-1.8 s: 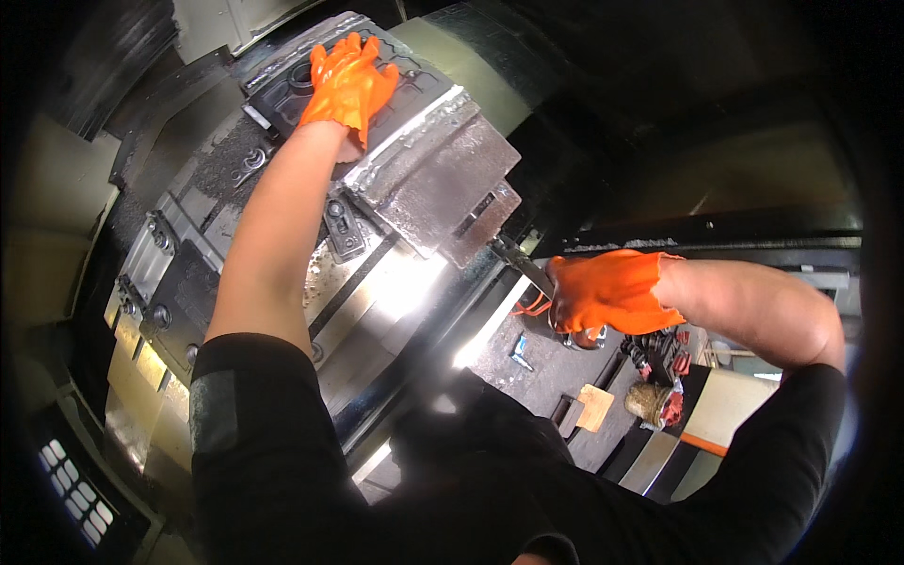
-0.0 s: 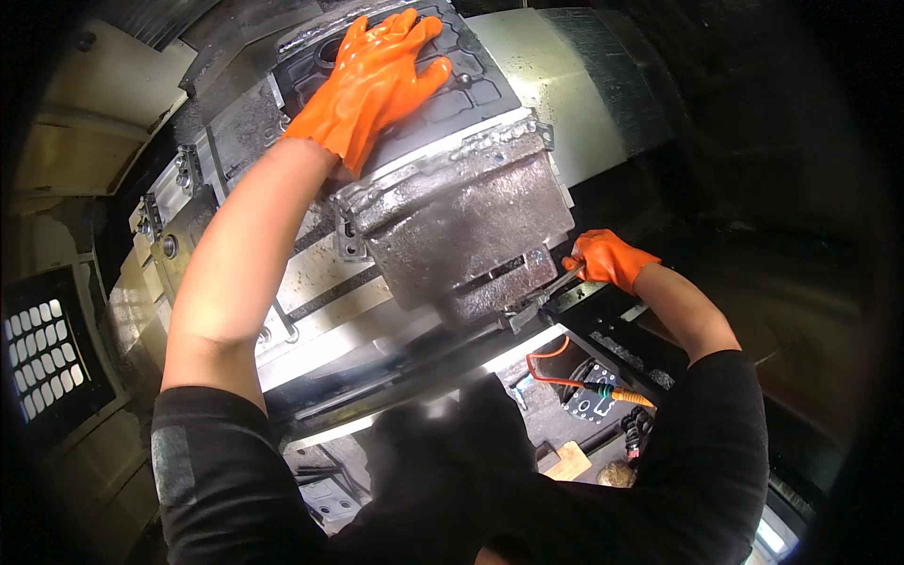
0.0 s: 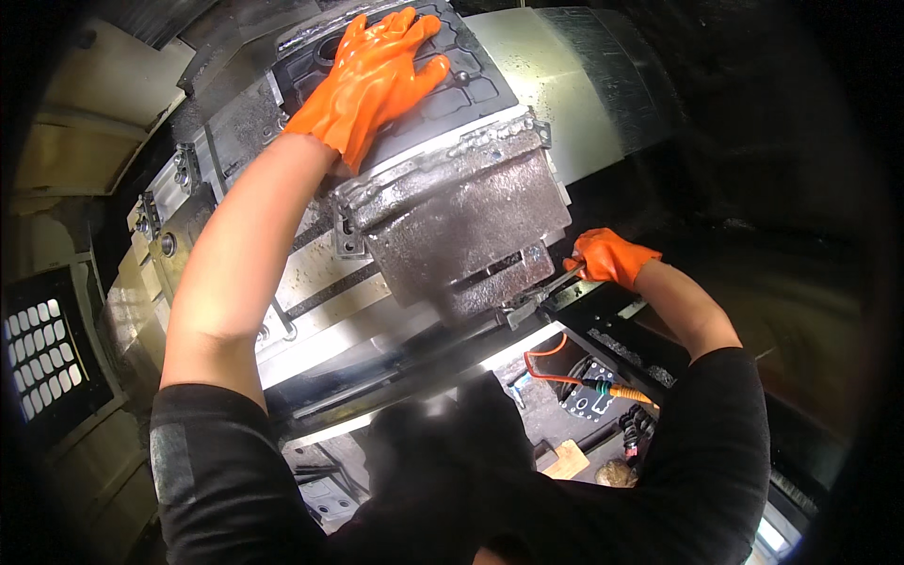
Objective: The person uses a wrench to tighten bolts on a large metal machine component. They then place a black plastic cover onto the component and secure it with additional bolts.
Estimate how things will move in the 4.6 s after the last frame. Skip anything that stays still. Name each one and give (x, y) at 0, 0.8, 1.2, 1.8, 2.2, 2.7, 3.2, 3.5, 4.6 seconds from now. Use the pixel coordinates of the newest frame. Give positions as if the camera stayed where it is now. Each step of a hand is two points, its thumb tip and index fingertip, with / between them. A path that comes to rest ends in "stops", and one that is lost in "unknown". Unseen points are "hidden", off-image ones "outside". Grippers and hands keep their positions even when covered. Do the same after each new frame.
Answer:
long steel socket wrench: (554, 287) (605, 323) (581, 329) (602, 303) (594, 300) (584, 292) (577, 290) (578, 311) (567, 316)
left hand: (442, 63)/(430, 22) (463, 51)/(452, 15) (462, 57)/(453, 17) (458, 59)/(447, 20) (443, 64)/(433, 23) (442, 64)/(433, 23) (437, 67)/(429, 28) (427, 83)/(425, 40) (416, 79)/(418, 43)
right hand: (583, 267)/(580, 257) (646, 337)/(685, 343) (639, 391)/(639, 375) (635, 314)/(668, 306) (636, 305)/(653, 293) (618, 295)/(635, 274) (609, 289)/(627, 271) (606, 314)/(619, 301) (595, 307)/(592, 294)

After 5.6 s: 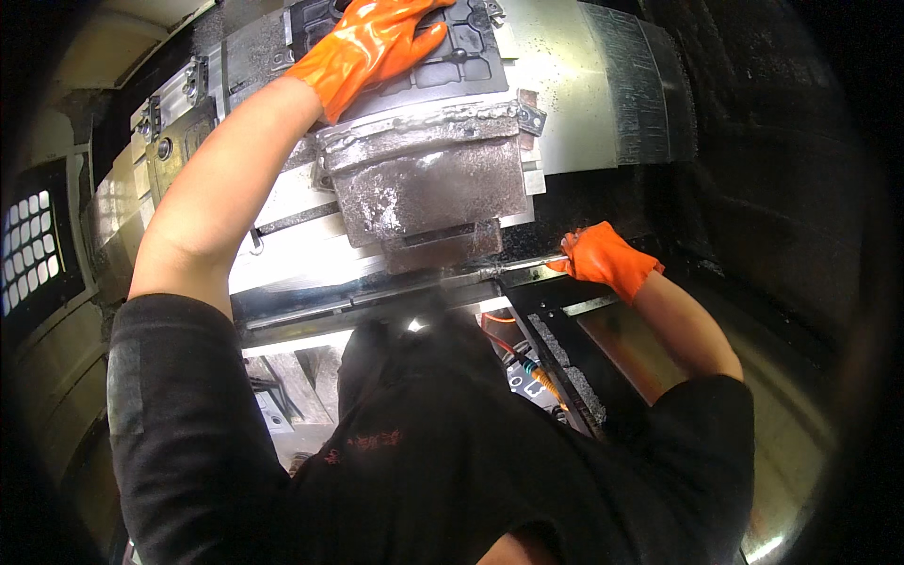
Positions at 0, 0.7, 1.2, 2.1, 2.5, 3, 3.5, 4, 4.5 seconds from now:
long steel socket wrench: (528, 263) (523, 261) (517, 264) (502, 270) (494, 268) (500, 267) (496, 262) stops
left hand: (447, 27)/outside (431, 31)/(438, 2) (448, 26)/(454, 2) (523, 309)/(529, 293) (511, 306)/(527, 281) (544, 297)/(536, 287) (546, 275)/(541, 265) (535, 284)/(539, 256) (539, 292)/(546, 268)
right hand: (549, 272)/(572, 257) (545, 268)/(568, 255) (550, 266)/(558, 267) (533, 274)/(532, 260) (537, 258)/(552, 261) (552, 256)/(567, 248) (559, 235)/(574, 235) (539, 241)/(555, 244) (548, 253)/(560, 249)

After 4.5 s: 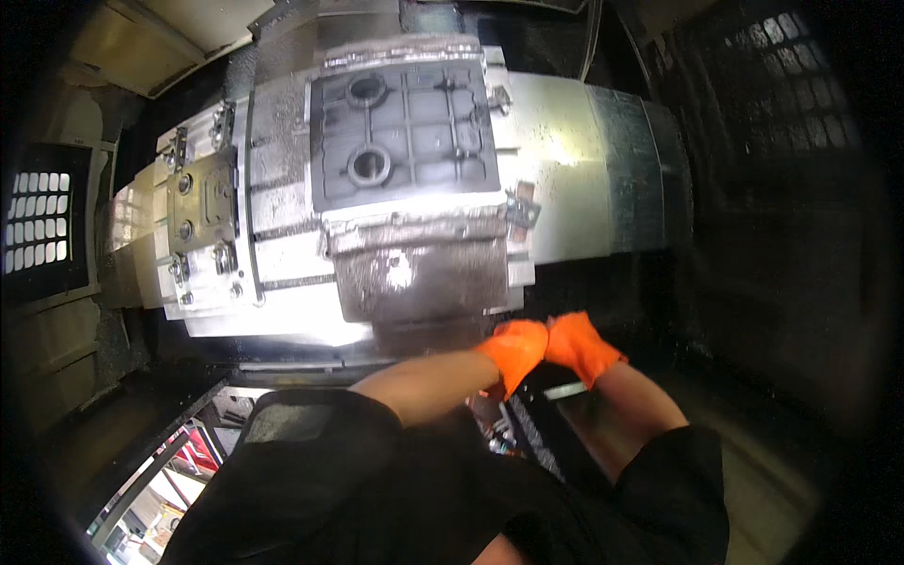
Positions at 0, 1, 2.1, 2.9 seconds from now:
long steel socket wrench: (482, 335) (485, 338) (534, 326) (239, 320)
left hand: (522, 373)/(531, 350) (505, 373)/(515, 354) (594, 325)/(575, 342) (188, 403)/(182, 384)
right hand: (533, 337)/(547, 332) (530, 332)/(547, 322) (575, 320)/(584, 276) (263, 366)/(269, 353)

